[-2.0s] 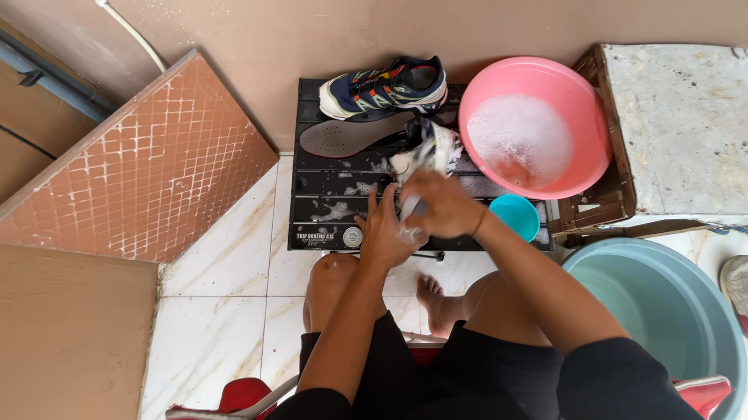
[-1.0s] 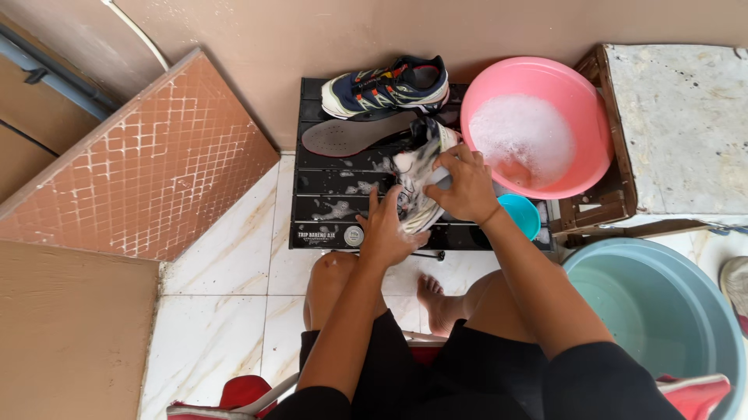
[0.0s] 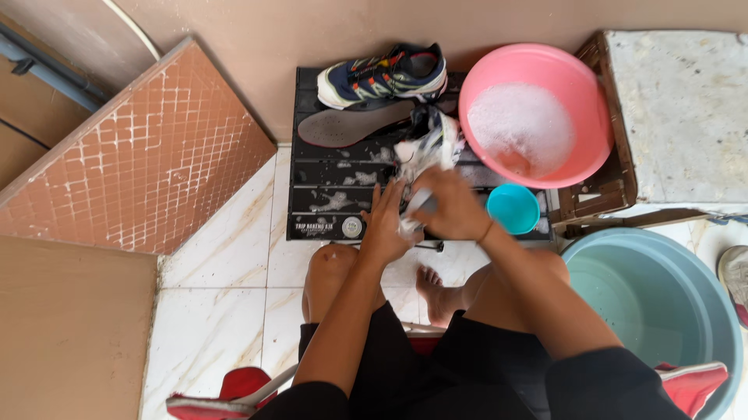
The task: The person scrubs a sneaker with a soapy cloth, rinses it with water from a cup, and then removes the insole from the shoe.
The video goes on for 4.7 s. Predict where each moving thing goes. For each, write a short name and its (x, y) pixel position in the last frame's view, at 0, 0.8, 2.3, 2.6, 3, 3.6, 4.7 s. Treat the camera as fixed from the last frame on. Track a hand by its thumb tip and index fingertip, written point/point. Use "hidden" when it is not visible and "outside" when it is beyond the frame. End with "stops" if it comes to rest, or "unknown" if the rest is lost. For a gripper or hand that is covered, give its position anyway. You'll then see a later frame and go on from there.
small grey-white scrub brush: (420, 203) (412, 218) (416, 211) (412, 213) (435, 183) (436, 189) (414, 215)
right hand: (412, 213)/(411, 194) (405, 238)/(405, 218) (405, 223)/(405, 202) (403, 228)/(402, 205) (429, 194)/(434, 174) (420, 198)/(433, 183) (403, 235)/(406, 209)

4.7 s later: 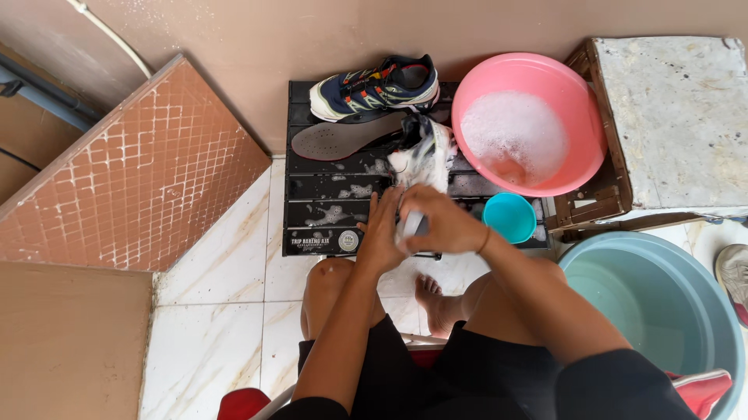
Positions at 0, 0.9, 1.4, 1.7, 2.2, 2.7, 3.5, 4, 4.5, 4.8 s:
small grey-white scrub brush: (411, 225) (419, 211) (411, 211) (410, 219) (448, 182) (451, 182) (453, 183) (446, 186) (422, 223) (422, 228)
left hand: (423, 237)/(404, 184) (413, 242)/(403, 186) (411, 244)/(402, 187) (417, 236)/(405, 182) (415, 247)/(401, 186) (420, 238)/(399, 184) (439, 238)/(423, 193) (440, 234)/(420, 194) (433, 233)/(414, 192) (436, 231)/(415, 190)
right hand: (401, 246)/(403, 219) (408, 232)/(408, 213) (406, 226)/(407, 207) (401, 234)/(401, 215) (429, 190)/(450, 178) (433, 187)/(452, 178) (434, 191)/(455, 177) (430, 198)/(446, 179) (412, 242)/(404, 214) (411, 247)/(407, 231)

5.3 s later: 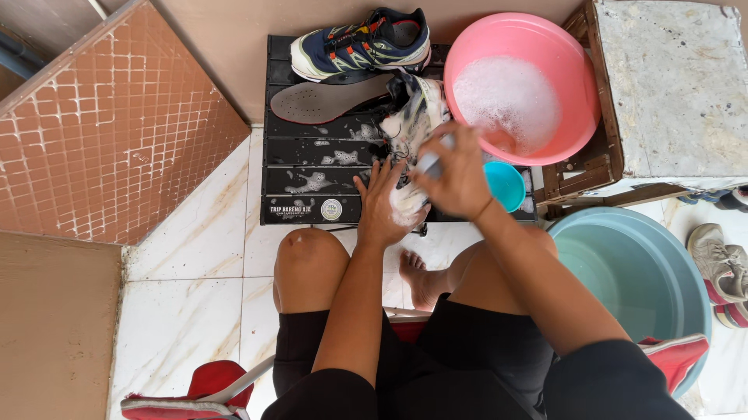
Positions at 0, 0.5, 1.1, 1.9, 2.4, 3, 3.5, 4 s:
soapy sneaker: (411, 142) (407, 140) (415, 133) (417, 132) (414, 133) (417, 133) (414, 127) (411, 141)
small grey-white scrub brush: (431, 160) (423, 161) (412, 179) (423, 171) (420, 171) (403, 189) (415, 170) (434, 149)
right hand: (409, 173)/(423, 160) (410, 176)/(414, 158) (400, 199)/(399, 177) (412, 190)/(416, 171) (412, 188)/(412, 171) (397, 206)/(392, 185) (409, 184)/(408, 164) (424, 166)/(430, 146)

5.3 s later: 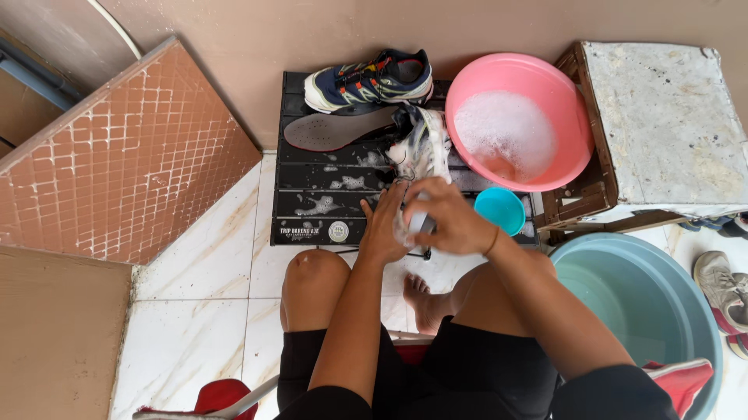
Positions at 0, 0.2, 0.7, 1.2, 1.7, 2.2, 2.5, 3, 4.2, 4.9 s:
soapy sneaker: (420, 166) (416, 167) (419, 169) (421, 163) (417, 169) (415, 168) (421, 172) (419, 156) (415, 146) (420, 147)
small grey-white scrub brush: (418, 220) (432, 190) (440, 198) (427, 206) (434, 183) (435, 179) (453, 170) (411, 203) (411, 190) (408, 191)
right hand: (408, 241)/(405, 224) (420, 205)/(425, 188) (425, 215)/(431, 196) (418, 226)/(419, 208) (423, 197)/(430, 171) (427, 193)/(431, 169) (439, 184)/(455, 162) (407, 212)/(411, 187) stops

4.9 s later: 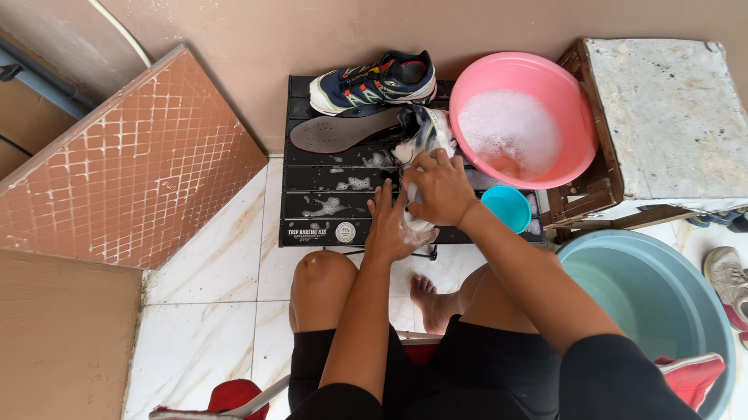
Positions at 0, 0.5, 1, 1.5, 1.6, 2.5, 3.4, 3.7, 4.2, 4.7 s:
soapy sneaker: (423, 146) (424, 152) (421, 170) (417, 169) (423, 168) (417, 178) (406, 195) (403, 199) (404, 195) (413, 179)
small grey-white scrub brush: (413, 190) (410, 200) (445, 177) (439, 182) (464, 175) (439, 209) (443, 177) (430, 174) (436, 167) (400, 224)
left hand: (438, 236)/(407, 185) (437, 236)/(404, 188) (436, 235)/(408, 180) (431, 240)/(409, 181) (431, 239)/(409, 181) (363, 209)/(380, 187) (412, 239)/(381, 193) (418, 242)/(382, 195) (412, 239)/(378, 193) (392, 245)/(381, 201)
right hand: (413, 210)/(410, 186) (408, 218)/(401, 196) (433, 193)/(442, 171) (426, 195)/(433, 174) (443, 184)/(462, 169) (425, 220)/(439, 199) (431, 184)/(443, 170) (416, 184)/(429, 168) (423, 177)/(435, 160) (382, 240)/(389, 224)

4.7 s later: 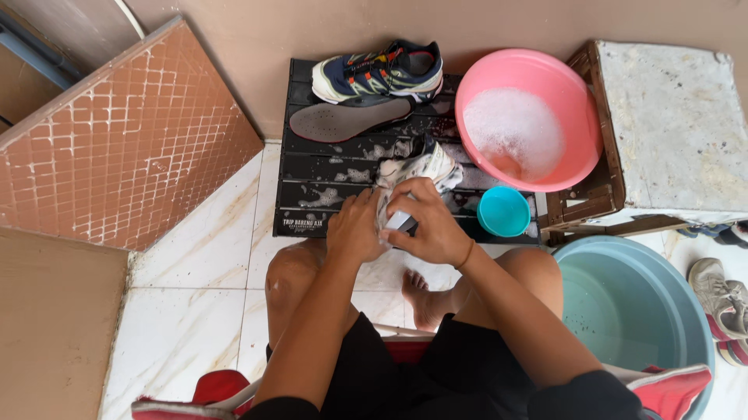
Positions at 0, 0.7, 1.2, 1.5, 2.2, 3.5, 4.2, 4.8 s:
soapy sneaker: (415, 174) (402, 194) (392, 181) (394, 180) (408, 189) (411, 179) (412, 175) (422, 165)
small grey-white scrub brush: (400, 219) (427, 169) (399, 196) (404, 196) (433, 157) (423, 194) (419, 204) (408, 206)
left hand: (390, 239)/(381, 194) (407, 239)/(385, 186) (410, 238)/(382, 178) (412, 235)/(379, 172) (423, 234)/(375, 169) (418, 239)/(380, 171) (416, 228)/(383, 169) (416, 242)/(387, 174)
right hand: (380, 234)/(388, 219) (419, 183)/(423, 166) (394, 209)/(389, 190) (399, 210)/(399, 190) (425, 173)/(433, 152) (411, 207)/(418, 186) (407, 220)/(408, 200) (396, 224)/(394, 205)

